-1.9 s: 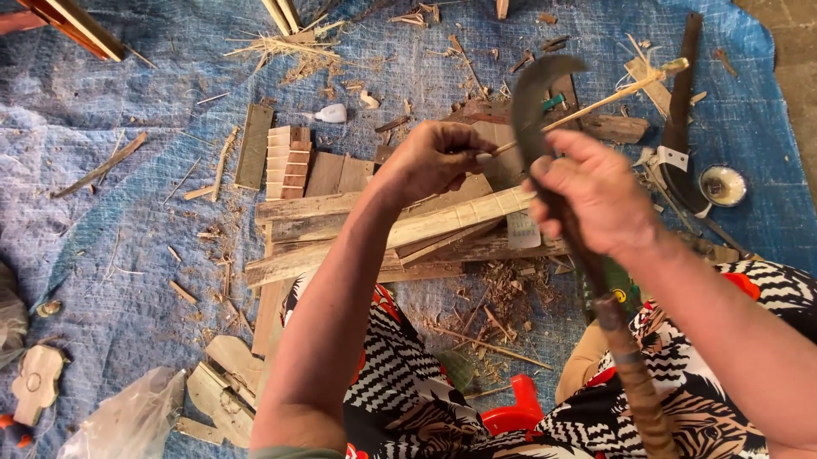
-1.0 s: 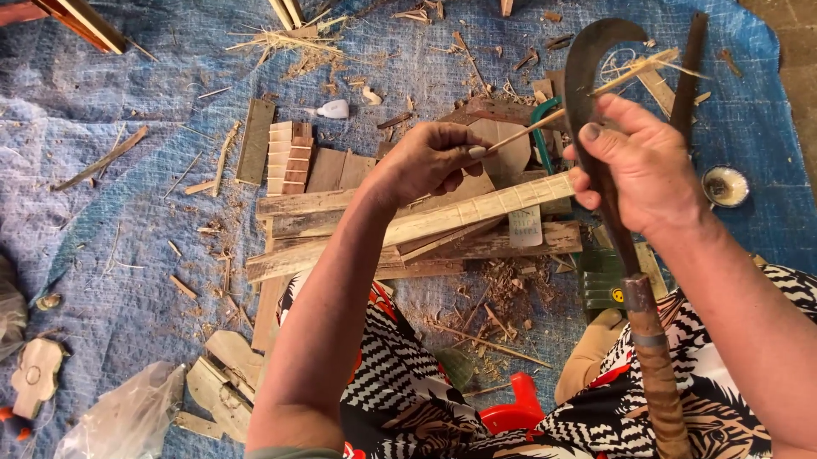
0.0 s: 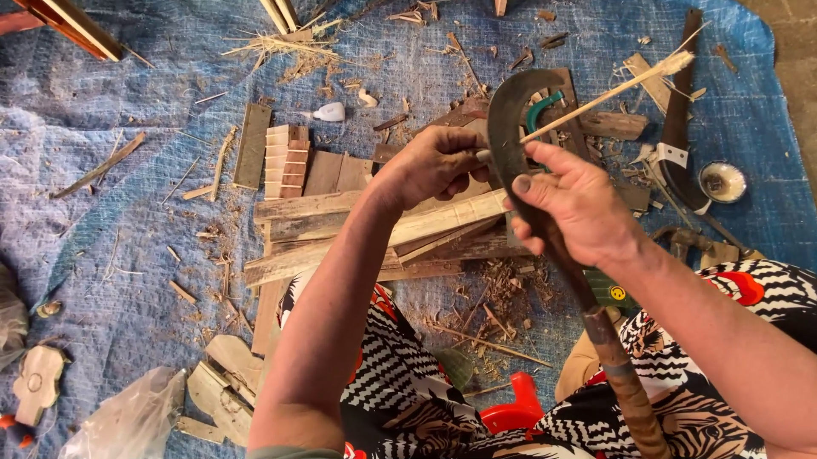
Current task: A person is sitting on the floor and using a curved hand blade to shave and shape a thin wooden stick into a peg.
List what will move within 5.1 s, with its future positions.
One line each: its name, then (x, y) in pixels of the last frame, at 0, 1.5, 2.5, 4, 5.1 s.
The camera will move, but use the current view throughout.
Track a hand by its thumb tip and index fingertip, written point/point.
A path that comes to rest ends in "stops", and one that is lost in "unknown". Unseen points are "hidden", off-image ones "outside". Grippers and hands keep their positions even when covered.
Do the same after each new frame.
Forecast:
curved hand blade with wooden handle: (574, 274) (615, 253) (579, 272) (589, 272) (588, 272)
long thin wooden stick: (585, 106) (585, 106) (582, 108) (558, 125) (556, 126)
right hand: (524, 185)/(511, 148) (574, 142)/(560, 120) (532, 176)/(513, 127) (539, 165)/(525, 131) (543, 170)/(534, 126)

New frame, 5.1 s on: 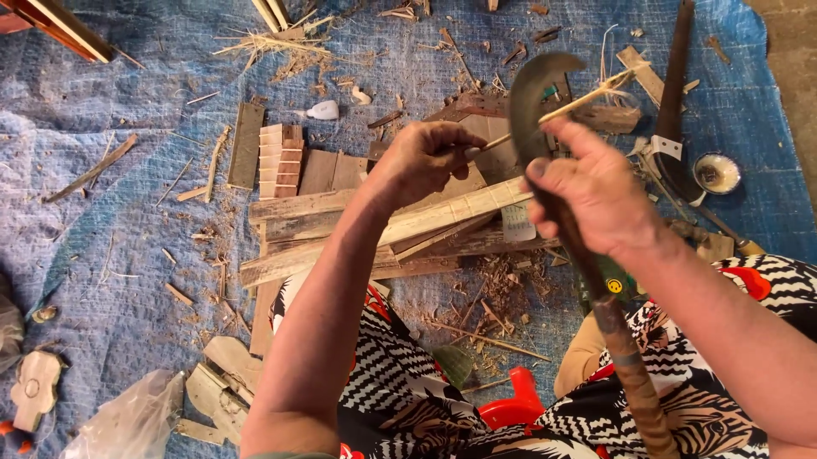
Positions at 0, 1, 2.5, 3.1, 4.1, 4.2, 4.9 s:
curved hand blade with wooden handle: (586, 265) (587, 268) (601, 263) (582, 266) (610, 248) (613, 250) (621, 254)
long thin wooden stick: (551, 116) (549, 119) (531, 124) (530, 122) (528, 127) (521, 131) (469, 81)
left hand: (473, 154)/(483, 149) (484, 155)/(491, 152) (469, 156)/(476, 160) (469, 153)/(469, 164) (458, 153)/(456, 161) (444, 171)/(446, 167) (356, 56)/(378, 62)
right hand: (538, 162)/(529, 117) (536, 167)/(522, 128) (553, 152)/(541, 123) (530, 165)/(517, 145) (567, 140)/(584, 79) (576, 135)/(586, 88) (583, 134)/(609, 79)

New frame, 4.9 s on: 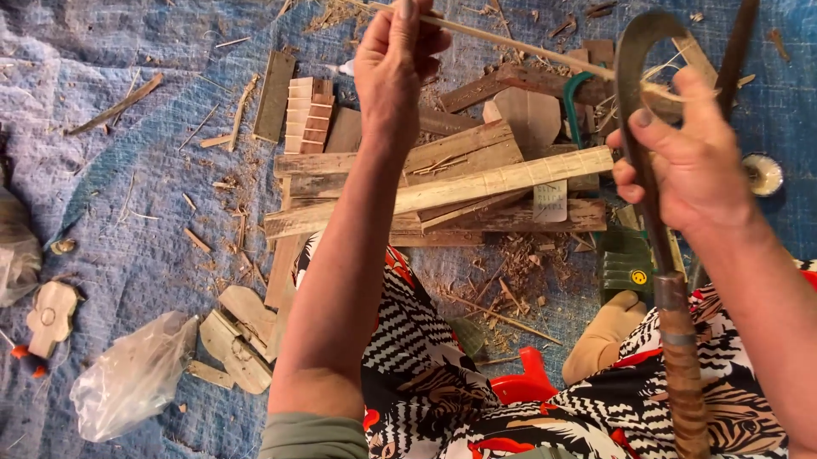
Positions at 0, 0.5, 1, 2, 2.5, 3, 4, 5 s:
curved hand blade with wooden handle: (660, 242) (662, 234) (641, 229) (692, 235) (699, 242) (698, 239) (643, 249) (627, 246)
long thin wooden stick: (523, 47) (537, 157) (593, 126) (647, 145) (656, 156) (660, 154) (597, 139) (576, 154)
short wooden peg: hidden hidden hidden hidden hidden hidden (576, 64) (589, 85)
left hand: (406, 11)/(427, 20) (535, 89)/(538, 95) (460, 99)/(457, 110) (401, 182)/(392, 182) (395, 182)/(395, 184) (393, 172)/(391, 182) (576, 94)/(575, 45) (591, 101)/(591, 92)
right hand: (638, 113)/(670, 55) (605, 131)/(603, 120) (579, 145)/(565, 144) (657, 132)/(646, 132) (671, 140)/(662, 137) (665, 144)/(656, 145) (585, 157)/(573, 157) (562, 162)/(559, 172)

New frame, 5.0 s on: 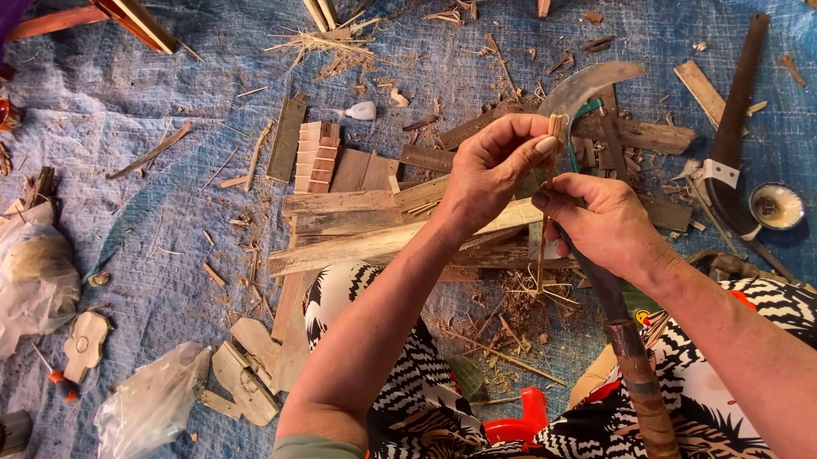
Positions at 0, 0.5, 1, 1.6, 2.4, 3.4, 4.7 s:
curved hand blade with wooden handle: (605, 283) (607, 285) (606, 284) (607, 284) (605, 288) (585, 284) (608, 251)
long thin wooden stick: (548, 191) (550, 193) (549, 195) (550, 195) (548, 196) (558, 73) (691, 145)
short wooden peg: (551, 128) (554, 130) (551, 131) (552, 131) (549, 130) (391, 62) (536, 105)
left hand: (554, 142)/(555, 133) (555, 146)/(557, 133) (555, 145)/(558, 133) (556, 148)/(558, 136) (556, 143)/(555, 138) (387, 62)/(397, 60) (535, 103)/(535, 108)
right hand: (539, 198)/(537, 207) (540, 200)/(539, 210) (540, 201)/(537, 211) (541, 204)/(538, 214) (540, 205)/(531, 203) (525, 210)/(518, 201) (564, 118)/(565, 109)

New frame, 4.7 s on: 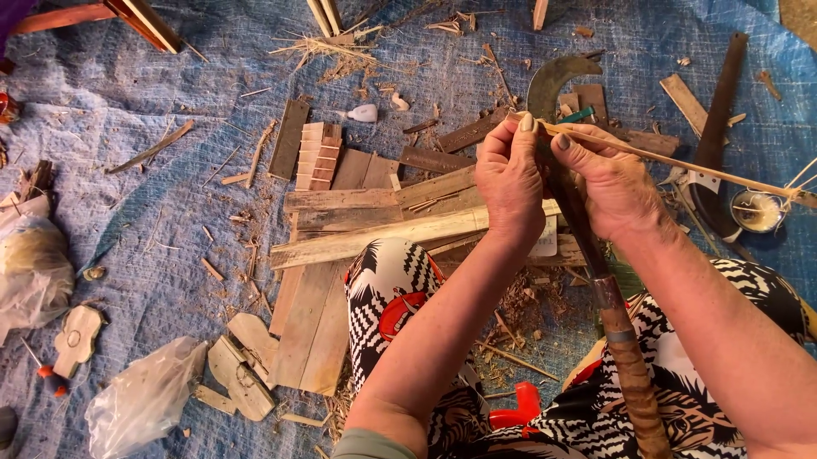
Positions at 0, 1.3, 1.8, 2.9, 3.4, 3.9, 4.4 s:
curved hand blade with wooden handle: (592, 255) (594, 253) (600, 255) (606, 258) stops
long thin wooden stick: (664, 159) (662, 143) (673, 149) (677, 151) (682, 152) stops
short wooden peg: (526, 121) (536, 118) (547, 119) (557, 123) (563, 125) (566, 130) (566, 132)
left hand: (526, 119)/(525, 124) (534, 117)/(535, 123) (542, 125)/(544, 124) (557, 130)/(557, 123) (563, 132)/(561, 131) (562, 137)/(564, 129) (560, 139)/(566, 130)
right hand: (552, 133)/(553, 126) (576, 129)/(574, 128) (600, 124)/(578, 128) (597, 139)/(590, 132) (604, 141)/(595, 132) (612, 133)/(605, 127) (607, 135)/(590, 123)

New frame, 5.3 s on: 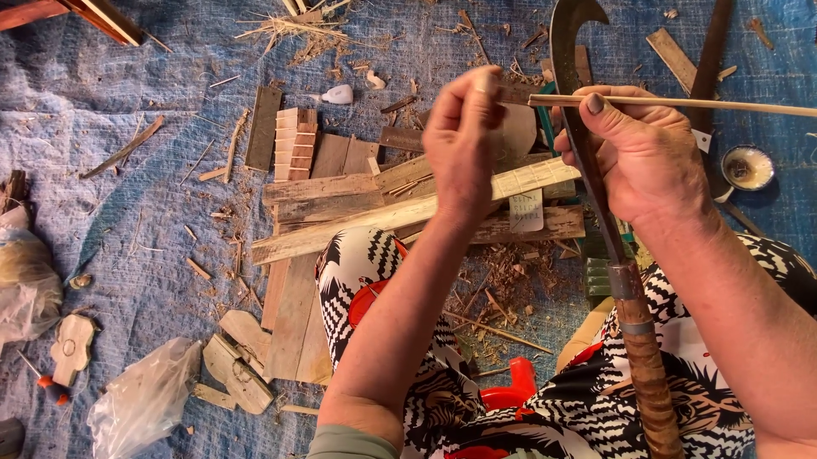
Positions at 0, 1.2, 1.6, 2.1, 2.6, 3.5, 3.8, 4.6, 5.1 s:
curved hand blade with wooden handle: (610, 235) (612, 236) (610, 235) (599, 245) (596, 246) (599, 262) (620, 271) (590, 282) (587, 279)
long thin wooden stick: (683, 103) (691, 108) (684, 106) (692, 111) (682, 117) (562, 45) (580, 63) (647, 142) (642, 148)
short wooden peg: (554, 105) (560, 113) (550, 121) hidden hidden hidden hidden hidden hidden
left hand: (489, 85)/(495, 80) (531, 111)/(539, 112) (508, 105)/(523, 122) (550, 135)/(553, 126) (541, 134)/(533, 133) (491, 121)/(492, 131) (493, 140)/(486, 150) (529, 189)/(525, 193) (528, 189)/(531, 189)
right hand: (596, 105)/(588, 97) (593, 117)/(590, 107) (589, 119)/(585, 110) (566, 134)/(560, 121) (558, 140)/(553, 127) (559, 179)/(553, 145) (612, 209)/(581, 163) (572, 208)/(551, 178) (572, 211)/(551, 179)

